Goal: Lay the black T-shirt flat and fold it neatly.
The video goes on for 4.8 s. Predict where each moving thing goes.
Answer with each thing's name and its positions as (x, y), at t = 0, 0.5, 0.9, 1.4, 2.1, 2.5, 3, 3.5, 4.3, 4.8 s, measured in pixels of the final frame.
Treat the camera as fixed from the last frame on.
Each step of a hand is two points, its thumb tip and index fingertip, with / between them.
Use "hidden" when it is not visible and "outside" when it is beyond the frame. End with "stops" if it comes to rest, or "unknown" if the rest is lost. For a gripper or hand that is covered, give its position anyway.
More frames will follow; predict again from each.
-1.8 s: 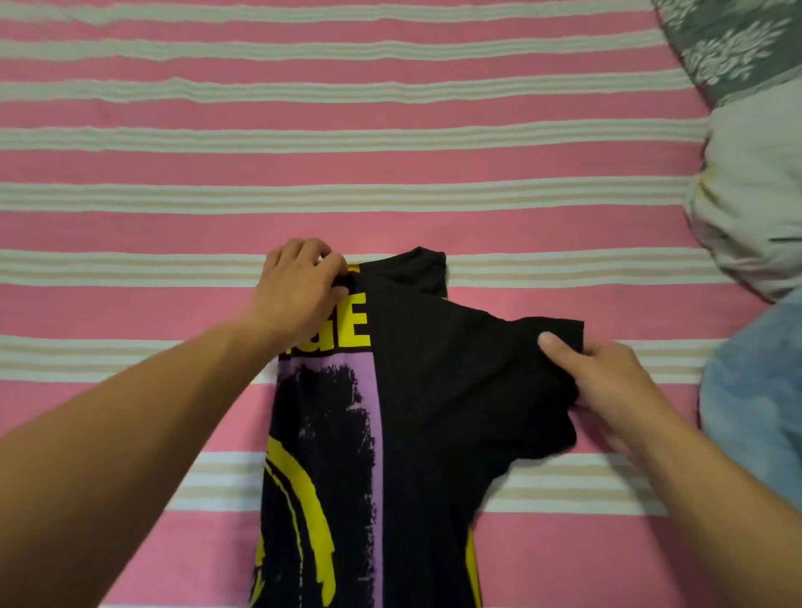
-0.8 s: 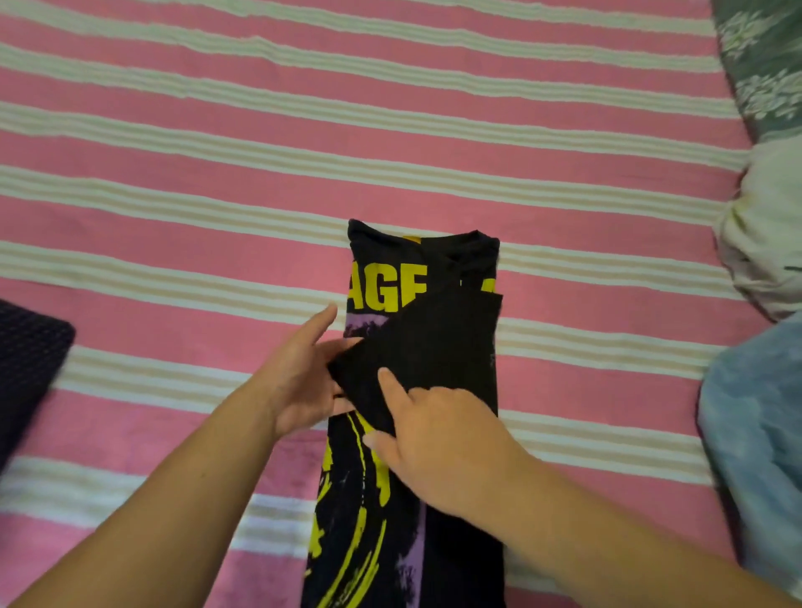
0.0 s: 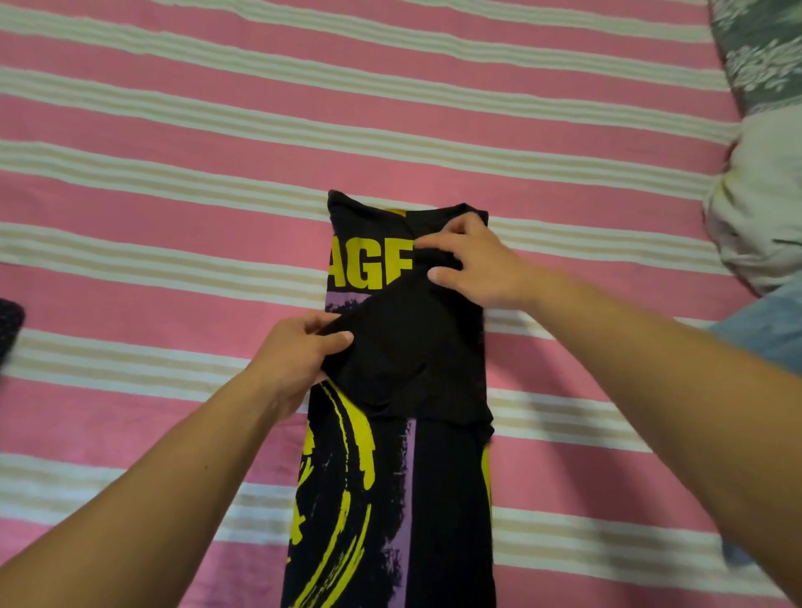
black T-shirt with yellow and purple print: (395, 451) (395, 446) (397, 450) (401, 440) (399, 440) (403, 436) (400, 441) (391, 585) (392, 589) (393, 559)
left hand: (349, 336)/(355, 327) (349, 317)/(332, 285) (439, 379)/(439, 348) (404, 449)/(413, 390) (329, 242)/(319, 209) (361, 208)/(343, 195) (366, 230)/(360, 226) (302, 490)/(333, 452) (312, 477)/(296, 466) (398, 409)/(405, 357)
right hand: (431, 273)/(417, 254) (430, 276)/(422, 261) (453, 271)/(454, 264) (406, 345)/(398, 290) (425, 232)/(435, 233) (445, 232)/(456, 239) (441, 241)/(461, 226) (492, 497)/(467, 466) (477, 485)/(496, 479) (408, 410)/(420, 356)

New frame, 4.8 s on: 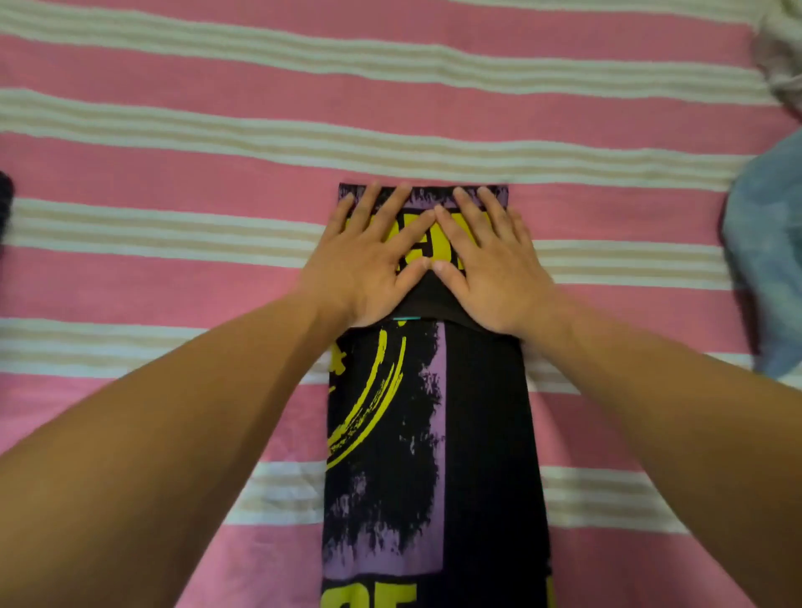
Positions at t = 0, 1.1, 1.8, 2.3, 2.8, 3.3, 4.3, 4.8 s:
black T-shirt with yellow and purple print: (429, 401) (432, 415) (433, 449) (448, 570) (417, 494) (405, 497) (434, 479) (443, 453)
left hand: (425, 257)/(427, 210) outside outside outside outside outside outside outside
right hand: (435, 263)/(442, 212) outside outside outside (438, 580)/(408, 558) (392, 587)/(393, 553) outside outside

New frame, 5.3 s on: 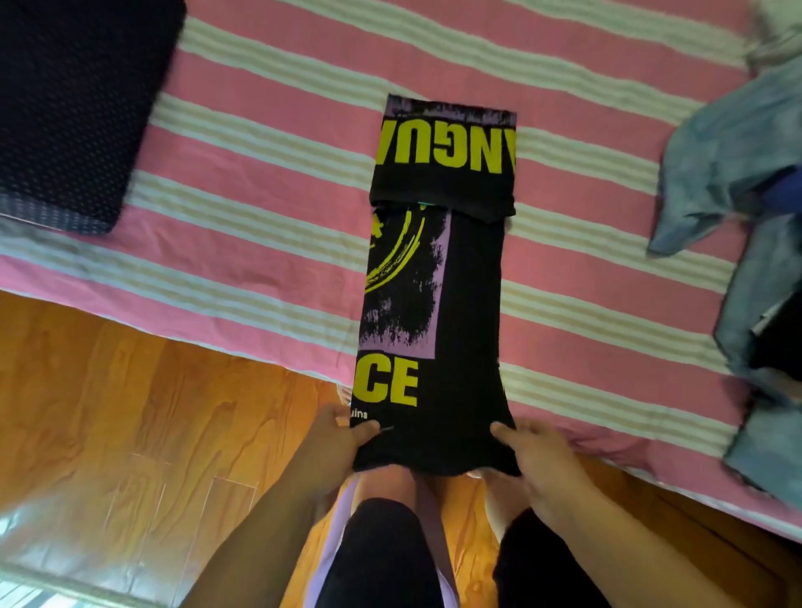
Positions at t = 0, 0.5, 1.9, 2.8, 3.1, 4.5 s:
black T-shirt with yellow and purple print: (436, 288) (443, 219) (445, 247) (447, 287) (446, 260) (248, 85)
left hand: (376, 426)/(363, 412) (385, 283)/(375, 281) (394, 282)/(405, 248) (396, 357)/(427, 345) (384, 219)/(373, 200) (215, 137)/(186, 98)
right hand: (493, 424)/(493, 424) (488, 307)/(489, 304) (472, 273)/(480, 243) (518, 354)/(495, 345) (492, 215)/(492, 204) (277, 51)/(247, 15)

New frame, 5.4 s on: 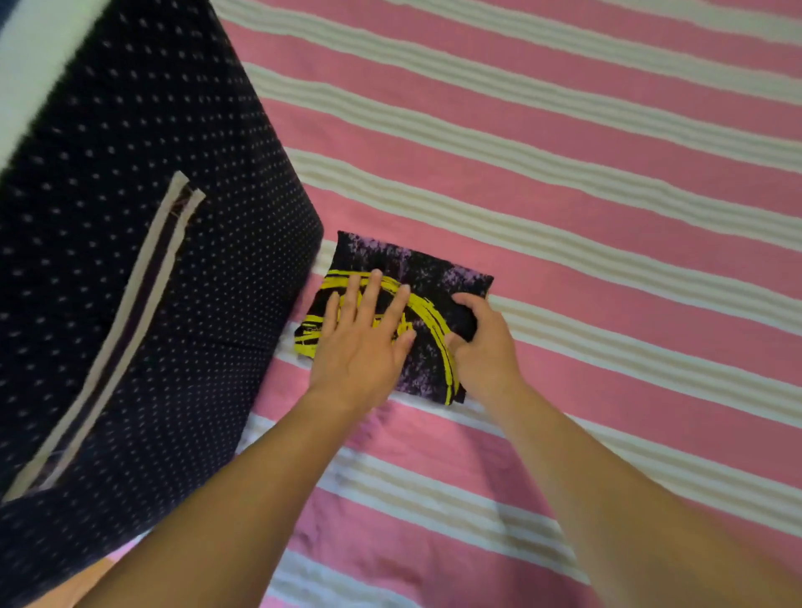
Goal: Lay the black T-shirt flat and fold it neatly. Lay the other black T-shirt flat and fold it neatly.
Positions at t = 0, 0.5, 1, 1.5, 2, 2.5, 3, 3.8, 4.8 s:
black T-shirt with yellow and purple print: (399, 320) (379, 316) stops
left hand: (405, 322)/(397, 278) (587, 425)/(585, 341) unknown
right hand: (449, 333)/(448, 294) outside/(774, 458) unknown

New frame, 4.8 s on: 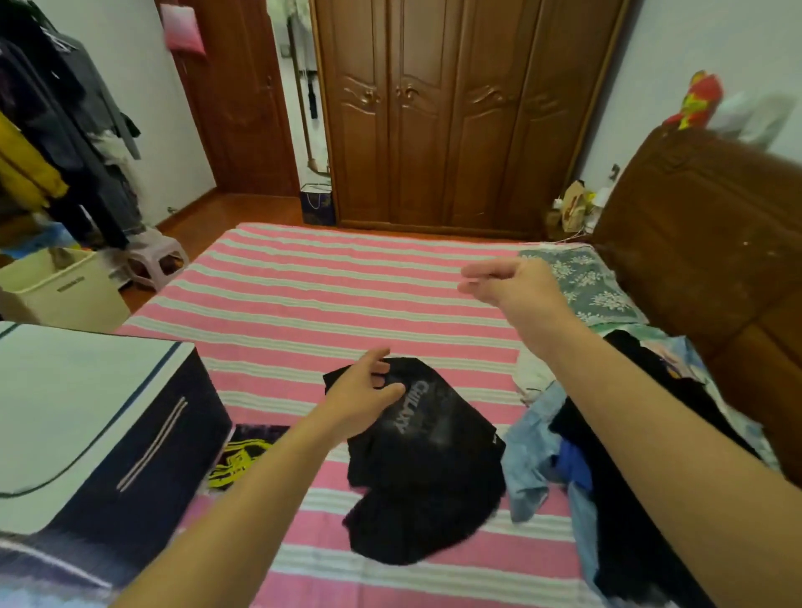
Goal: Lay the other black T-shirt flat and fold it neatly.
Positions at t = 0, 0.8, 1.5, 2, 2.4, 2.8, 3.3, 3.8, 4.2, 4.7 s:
black T-shirt with grey CHILAXY print: (424, 458) (407, 436) (422, 441) (438, 511) (428, 503) (396, 453) (388, 348) (371, 499) (364, 535) (373, 509)
left hand: (402, 386)/(391, 350) (262, 536)/(272, 525) (382, 380)/(397, 391) (401, 333)/(404, 354) (421, 369)/(402, 333) (290, 405)/(302, 397) (140, 302)/(152, 293) (239, 559)/(240, 539) (231, 568)/(239, 571) (187, 586)/(202, 554)
right hand: (477, 285)/(463, 274) (368, 475)/(367, 472) (498, 332)/(479, 334) (438, 385)/(411, 352) (402, 293)/(392, 281) (457, 251)/(429, 238) (596, 184)/(578, 157) (575, 597)/(540, 575) outside outside/(619, 607)

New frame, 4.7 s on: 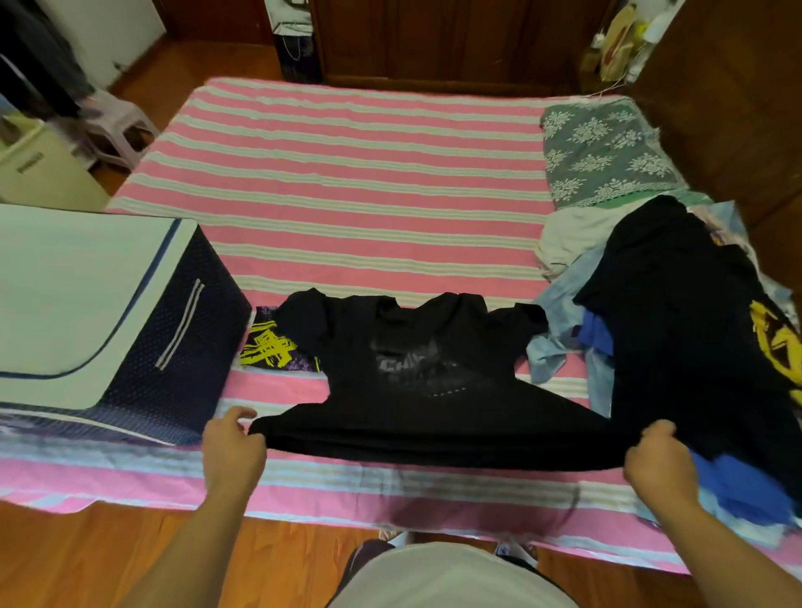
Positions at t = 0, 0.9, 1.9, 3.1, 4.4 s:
black T-shirt with grey CHILAXY print: (420, 376) (413, 393) (422, 230) (409, 373) (409, 367)
left hand: (248, 444)/(255, 419) (278, 486)/(283, 483) (272, 286)/(277, 280) (301, 482)/(286, 478) (491, 376)/(476, 359)
right hand: (643, 459)/(649, 447) (571, 476)/(562, 473) (609, 277)/(608, 279) (529, 499)/(537, 505) (519, 303)/(535, 303)

